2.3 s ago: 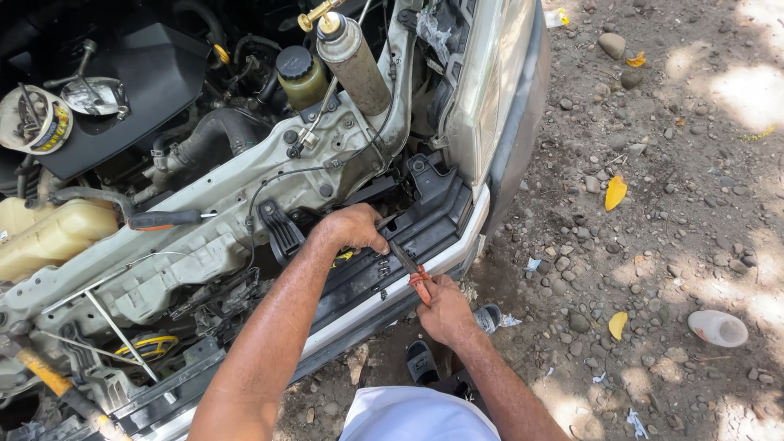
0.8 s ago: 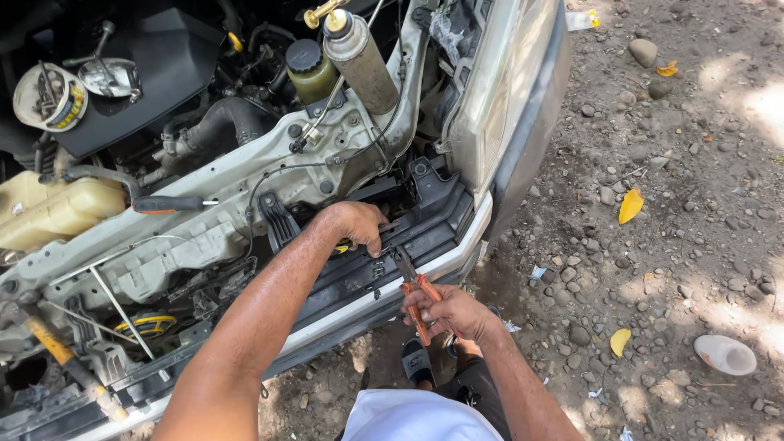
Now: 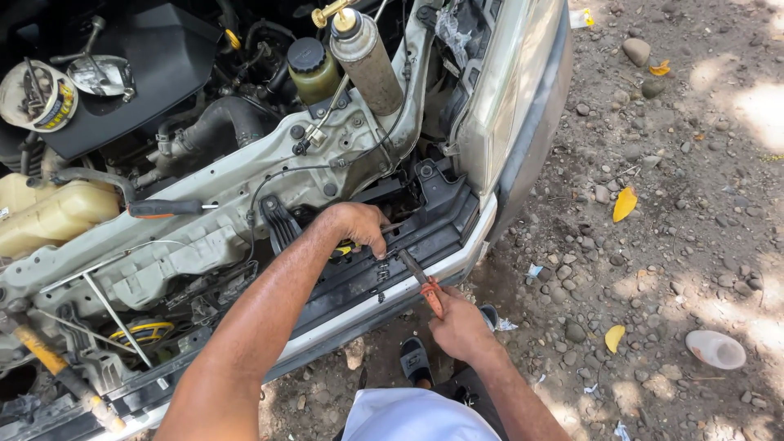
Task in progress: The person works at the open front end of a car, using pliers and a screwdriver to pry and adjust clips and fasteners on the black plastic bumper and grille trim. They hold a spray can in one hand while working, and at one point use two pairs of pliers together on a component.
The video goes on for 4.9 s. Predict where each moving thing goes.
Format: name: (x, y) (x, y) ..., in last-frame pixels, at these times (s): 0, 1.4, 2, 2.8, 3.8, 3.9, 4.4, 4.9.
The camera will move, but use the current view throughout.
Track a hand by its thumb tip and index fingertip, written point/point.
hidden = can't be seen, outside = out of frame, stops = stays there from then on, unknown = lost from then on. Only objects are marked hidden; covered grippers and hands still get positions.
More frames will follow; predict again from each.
right hand: (436, 323)/(428, 294) (427, 305)/(422, 283) (433, 319)/(420, 304) (431, 327)/(413, 308) (413, 302)/(423, 278) (410, 301)/(422, 278) (413, 296)/(429, 289) (423, 299)/(427, 280)

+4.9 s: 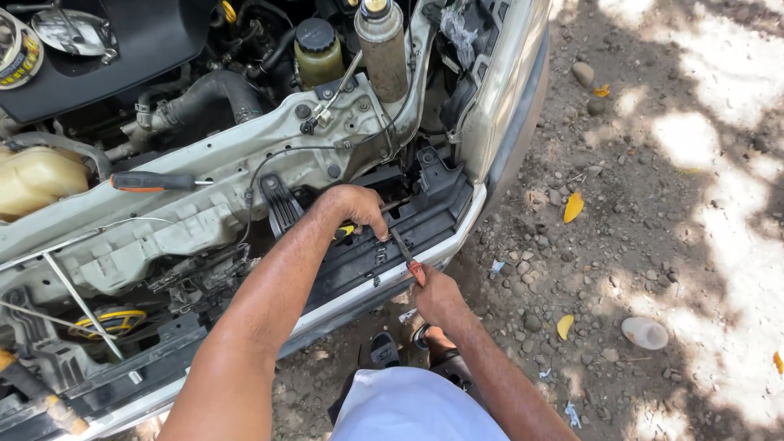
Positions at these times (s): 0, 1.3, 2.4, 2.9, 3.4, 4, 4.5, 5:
orange-handled pliers: (413, 265) (413, 273) (399, 281) (396, 272) (397, 274) (407, 271) (405, 272) (405, 277)
right hand: (417, 285)/(419, 268) (414, 291)/(421, 285) (395, 302)/(401, 290) (396, 293)/(407, 282) (392, 289)/(404, 286) (404, 286)/(417, 289) (402, 292)/(412, 282) (399, 295)/(409, 288)

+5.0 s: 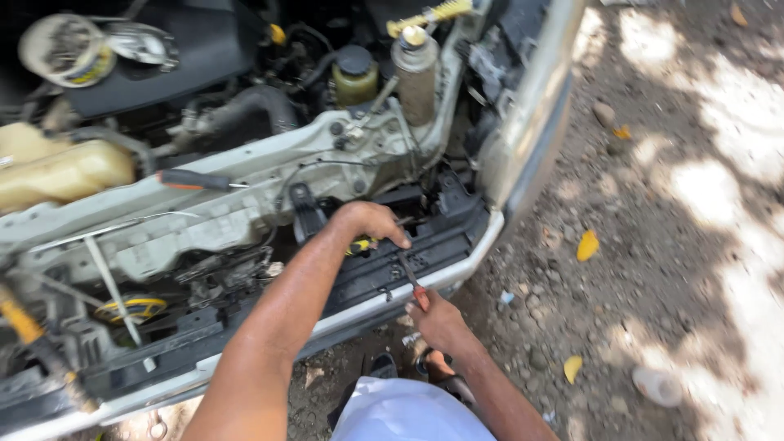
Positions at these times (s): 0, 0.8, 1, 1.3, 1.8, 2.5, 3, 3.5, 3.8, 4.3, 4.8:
orange-handled pliers: (418, 290) (443, 319) (444, 324) (461, 352) (490, 405) (470, 424) (490, 434) outside outside (555, 392) (546, 399)
yellow-and-black pliers: (361, 246) (277, 324) (268, 355) (216, 305) (127, 219) (125, 216) (165, 214) stops
gas can with brass torch head: (416, 74) (416, 74) (416, 74) (416, 74) (416, 74) (416, 74) (416, 74) (450, 64) (443, 62) (393, 333) (353, 357)
left hand: (407, 244)/(396, 237) (269, 310)/(271, 286) (253, 335)/(257, 315) (222, 332)/(217, 308) (187, 208)/(199, 192) (190, 217)/(193, 190) (280, 182)/(272, 138) (462, 79)/(449, 39) (459, 70)/(441, 32) (424, 349)/(396, 296) (379, 349)/(351, 321)
right hand: (410, 307)/(420, 301) (439, 335)/(445, 327) (441, 337)/(442, 327) unknown

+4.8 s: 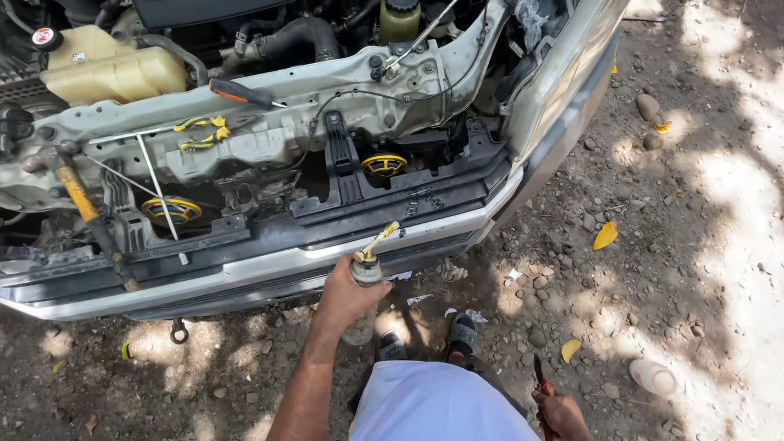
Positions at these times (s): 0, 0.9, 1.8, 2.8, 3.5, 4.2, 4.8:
orange-handled pliers: (544, 385) (555, 356) (553, 351) (535, 306) (448, 252) (439, 244) (444, 247)
gas can with brass torch head: (364, 292) (383, 300) (387, 299) (401, 299) (272, 238) (289, 238) (301, 232)
left hand: (387, 285)/(367, 260) (404, 285)/(373, 268) (408, 285)/(378, 270) (421, 283)/(390, 265) (298, 250)/(278, 210) (314, 247)/(302, 215) (324, 242)/(314, 210)
right hand: (534, 394)/(539, 410) (546, 360)/(553, 377) (546, 361)/(550, 373) (534, 316)/(536, 325) (440, 270)/(447, 277) (430, 259)/(438, 268) (429, 257)/(444, 278)

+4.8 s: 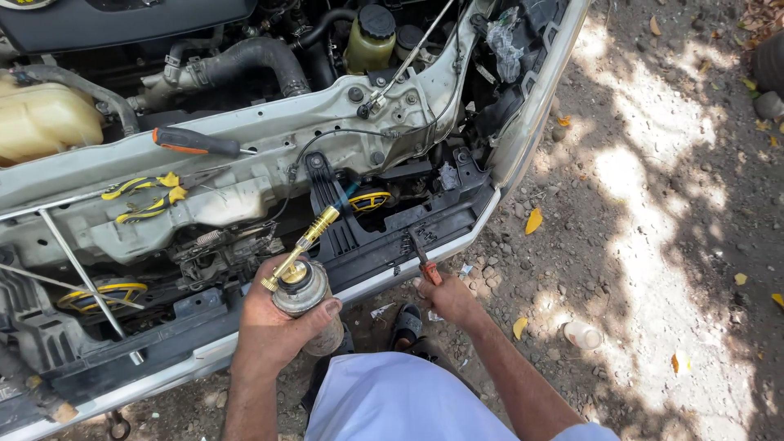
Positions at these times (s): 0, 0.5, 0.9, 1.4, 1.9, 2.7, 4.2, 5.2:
gas can with brass torch head: (309, 301) (310, 300) (309, 297) (316, 297) (320, 296) (323, 298) (344, 314) (356, 316)
left hand: (332, 305)/(305, 261) (337, 299)/(308, 260) (336, 299)/(305, 257) (344, 300)/(313, 258) (348, 299)/(318, 259) (353, 302)/(322, 259) (376, 320)/(344, 270) (388, 320)/(359, 274)
right hand: (416, 280)/(430, 298) (415, 278)/(425, 298) (419, 278)/(428, 290) (419, 277)/(425, 289) (417, 280)/(424, 277) (421, 278)/(428, 285) (419, 279)/(430, 274) (435, 292)/(434, 290)

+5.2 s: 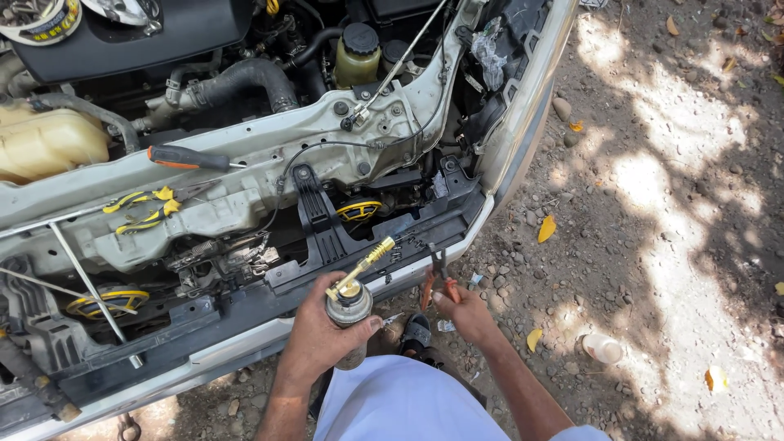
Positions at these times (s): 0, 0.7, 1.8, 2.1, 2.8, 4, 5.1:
orange-handled pliers: (439, 277) (486, 314) (245, 153) (268, 138) (253, 153) (315, 119) (315, 119)
gas can with brass torch head: (349, 317) (388, 317) outside outside outside outside (242, 367)
thin metal rod: (64, 290) (64, 290) (64, 290) (64, 290) (64, 290) (64, 290) (394, 292)
left hand: (379, 320)/(353, 278) (409, 328)/(381, 299) outside outside outside outside (279, 375)/(241, 332)
right hand: (437, 297)/(436, 294) (475, 328)/(476, 337) (255, 185)/(267, 174) (279, 171)/(297, 161) (281, 182)/(287, 168) (151, 248)/(171, 219) (418, 332)/(416, 323)

